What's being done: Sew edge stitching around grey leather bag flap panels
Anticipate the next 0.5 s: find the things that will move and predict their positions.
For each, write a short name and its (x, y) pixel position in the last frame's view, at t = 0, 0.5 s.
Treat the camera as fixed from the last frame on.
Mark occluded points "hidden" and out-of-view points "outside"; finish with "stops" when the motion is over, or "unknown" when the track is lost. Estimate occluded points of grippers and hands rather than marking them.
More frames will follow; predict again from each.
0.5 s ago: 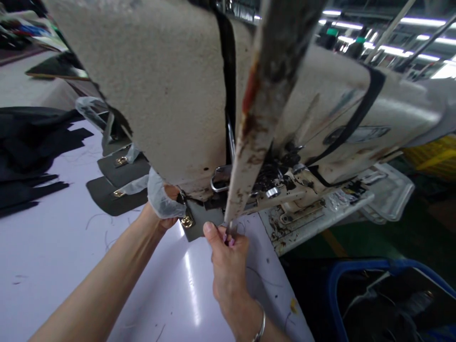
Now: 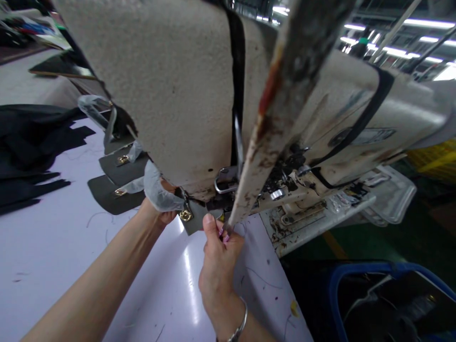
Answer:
grey leather flap panel with wrapped handle: (182, 205) (158, 187)

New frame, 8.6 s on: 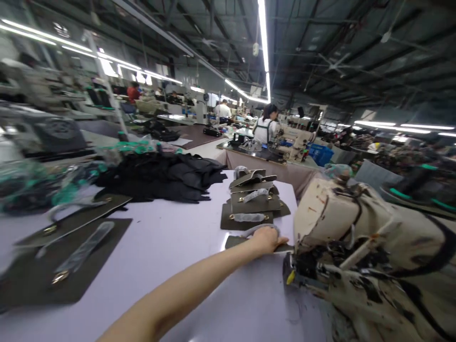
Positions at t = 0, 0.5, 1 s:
grey leather flap panel with wrapped handle: (75, 219) (131, 240) (158, 251)

